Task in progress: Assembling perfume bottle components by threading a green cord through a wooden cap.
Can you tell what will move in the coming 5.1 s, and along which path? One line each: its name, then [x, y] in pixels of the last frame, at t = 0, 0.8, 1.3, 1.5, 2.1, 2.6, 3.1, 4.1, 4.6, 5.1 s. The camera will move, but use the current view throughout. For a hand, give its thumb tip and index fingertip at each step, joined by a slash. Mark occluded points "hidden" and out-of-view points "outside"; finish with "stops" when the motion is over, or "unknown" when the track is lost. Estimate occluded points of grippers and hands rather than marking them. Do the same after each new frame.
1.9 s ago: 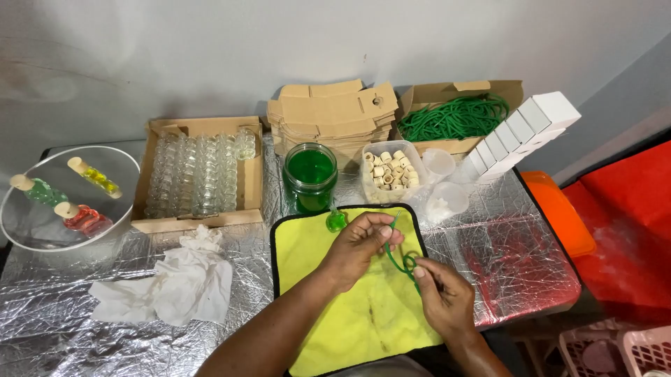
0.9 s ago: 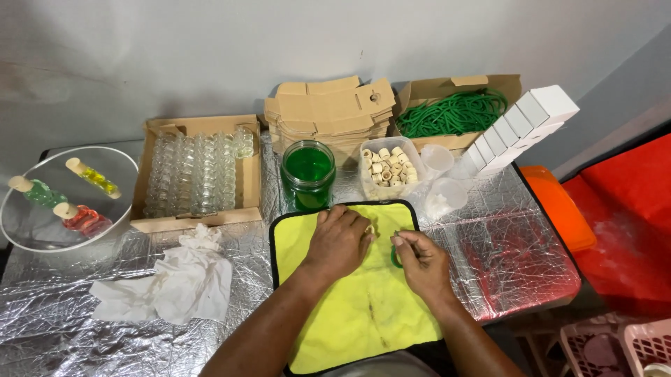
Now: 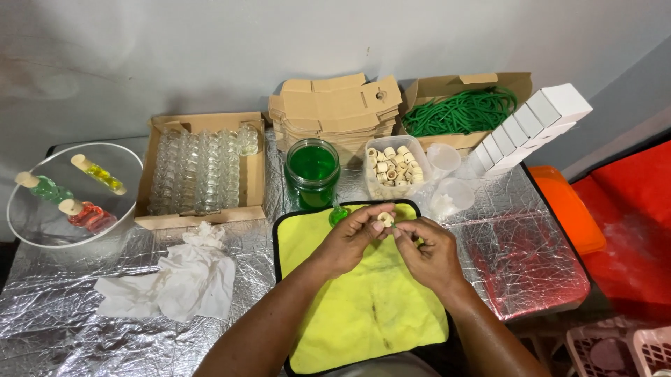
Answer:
green cord: [413, 242] [405, 245] [400, 201] [399, 199] [384, 198] [368, 203] [407, 194] [411, 186] [408, 190] [407, 191]
wooden cap: [386, 219] [367, 192] [379, 143] [384, 143] [368, 131] [359, 127] [364, 128] [381, 137] [373, 134] [375, 136]
left hand: [379, 223]/[391, 206] [369, 197]/[369, 179] [378, 144]/[380, 130] [383, 148]/[383, 130] [364, 140]/[366, 121] [355, 137]/[358, 115] [360, 135]/[364, 118] [378, 145]/[382, 126] [371, 140]/[374, 124] [371, 141]/[372, 121]
right hand: [397, 233]/[391, 232] [374, 203]/[369, 207] [385, 157]/[385, 150] [389, 158]/[389, 149] [389, 165]/[385, 164] [361, 255]/[361, 259] [395, 157]/[394, 151] [389, 144]/[390, 138] [387, 150]/[383, 137] [387, 147]/[383, 140]

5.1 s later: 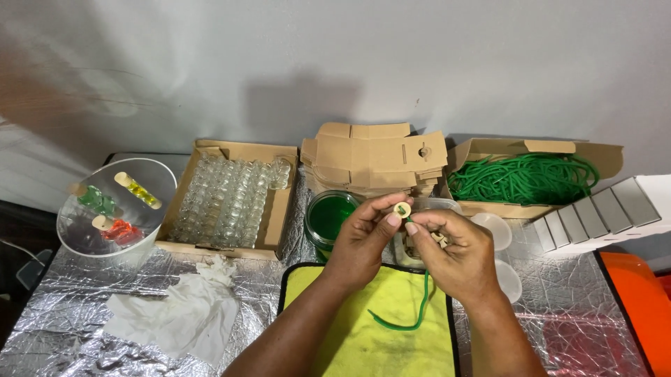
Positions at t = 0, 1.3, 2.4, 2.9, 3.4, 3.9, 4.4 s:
right hand: [414, 227]/[409, 220] [415, 225]/[410, 219] [413, 224]/[411, 220] [413, 216]/[412, 212] [416, 220]/[424, 214] [416, 221]/[431, 219] [415, 221]/[431, 221]

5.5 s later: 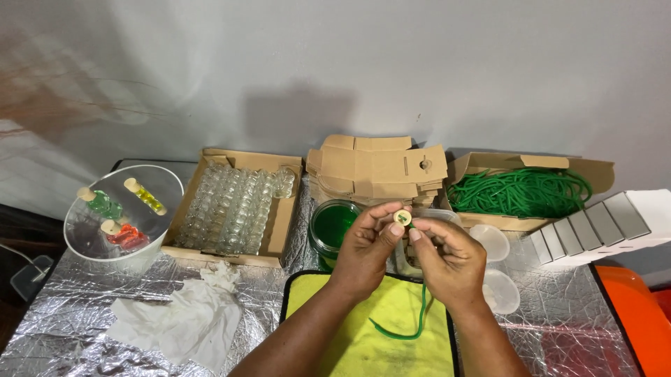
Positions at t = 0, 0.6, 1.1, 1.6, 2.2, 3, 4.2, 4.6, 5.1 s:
green cord: [424, 296] [427, 297] [429, 297] [430, 295] [436, 291] [437, 290] [438, 297] [438, 293] [439, 291]
wooden cap: [403, 218] [407, 221] [414, 227] [415, 232] [415, 237] [423, 237] [410, 238] [404, 242] [406, 241]
left hand: [399, 225]/[399, 202] [400, 226]/[401, 208] [406, 230]/[409, 224] [405, 231]/[410, 230] [406, 233]/[408, 240] [400, 231]/[404, 237] [398, 241]/[408, 253] [394, 248]/[400, 260] [389, 249]/[399, 261]
right hand: [412, 230]/[413, 221] [418, 227]/[415, 208] [422, 239]/[421, 216] [426, 244]/[423, 221] [430, 250]/[422, 225] [422, 254]/[414, 227] [410, 243]/[399, 231] stops

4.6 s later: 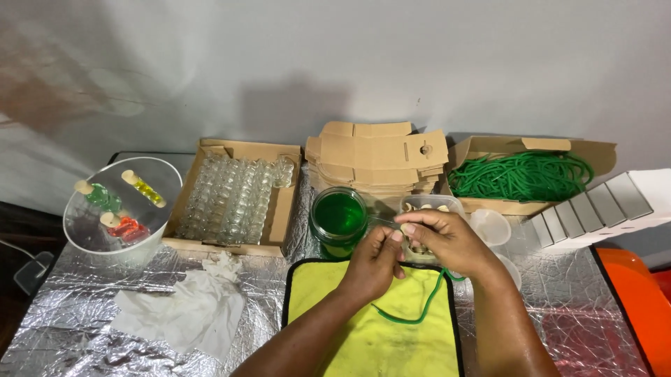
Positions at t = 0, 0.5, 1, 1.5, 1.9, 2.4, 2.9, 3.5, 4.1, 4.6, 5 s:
green cord: [440, 278] [441, 275] [440, 273] [430, 266] [428, 262] [429, 262] [430, 263] [438, 268] [435, 263] stops
left hand: [396, 234]/[402, 245] [391, 235]/[400, 247] [399, 242]/[393, 253] [377, 260]/[374, 266] [369, 274]/[366, 281] [393, 276]/[377, 256] [401, 245]/[397, 252] [377, 268]/[371, 277] [398, 259]/[387, 255] [398, 243]/[401, 249] [398, 247]/[397, 256]

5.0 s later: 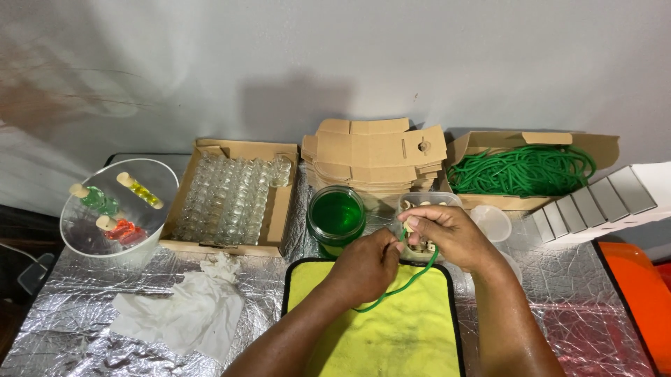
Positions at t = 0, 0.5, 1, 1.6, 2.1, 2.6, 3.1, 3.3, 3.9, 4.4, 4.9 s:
green cord: [431, 263] [431, 244] [433, 244] [442, 245] [436, 241] [425, 250] [422, 241] [421, 241] [427, 241] [420, 272] [406, 296]
wooden cap: [408, 225] [418, 218] [421, 202] [436, 203] [437, 203] [432, 203] [450, 191] [450, 192] [460, 195] [425, 225] [405, 252]
left hand: [397, 245]/[396, 255] [425, 259]/[428, 260] [404, 233]/[424, 254] [399, 236]/[413, 267] [411, 241]/[418, 263] [428, 266]/[428, 292] [406, 242]/[423, 267] [410, 247]/[426, 263] [412, 249]/[423, 261] [422, 316]/[381, 325] [412, 276]/[410, 249]
right hand: [412, 221]/[402, 216] [430, 210]/[413, 201] [430, 197]/[417, 188] [441, 194]/[432, 187] [447, 196]/[431, 188] [441, 202]/[429, 189] [456, 188]/[450, 176] [457, 189]/[450, 176] [470, 190]/[462, 178] [428, 227]/[418, 213] [412, 258]/[417, 245]

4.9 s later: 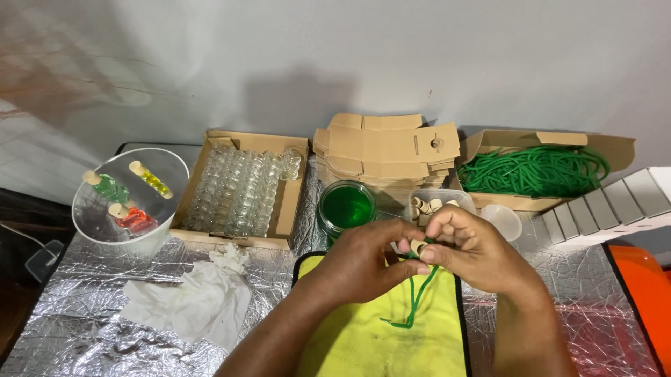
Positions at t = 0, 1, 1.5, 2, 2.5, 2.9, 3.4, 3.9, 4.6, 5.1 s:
green cord: [417, 291] [409, 306] [410, 309] stops
wooden cap: [417, 247] [407, 309] [406, 310] [406, 311] [406, 311] [407, 312] [407, 312] [407, 314] stops
left hand: [425, 271]/[423, 244] [403, 322]/[407, 309] [402, 324]/[406, 309] [402, 327]/[407, 309] [402, 325]/[407, 309] [403, 326]/[407, 311] [403, 326]/[407, 312] [406, 327]/[406, 313] [408, 329]/[409, 312] [408, 334]/[411, 312]
right hand: [424, 254]/[430, 241] [404, 224]/[419, 253] [396, 242]/[430, 260] [409, 258]/[424, 251] [407, 258]/[425, 251] [402, 263]/[424, 251] [403, 263]/[423, 246] [404, 267]/[425, 239] [405, 268]/[427, 251] [413, 262]/[422, 245]

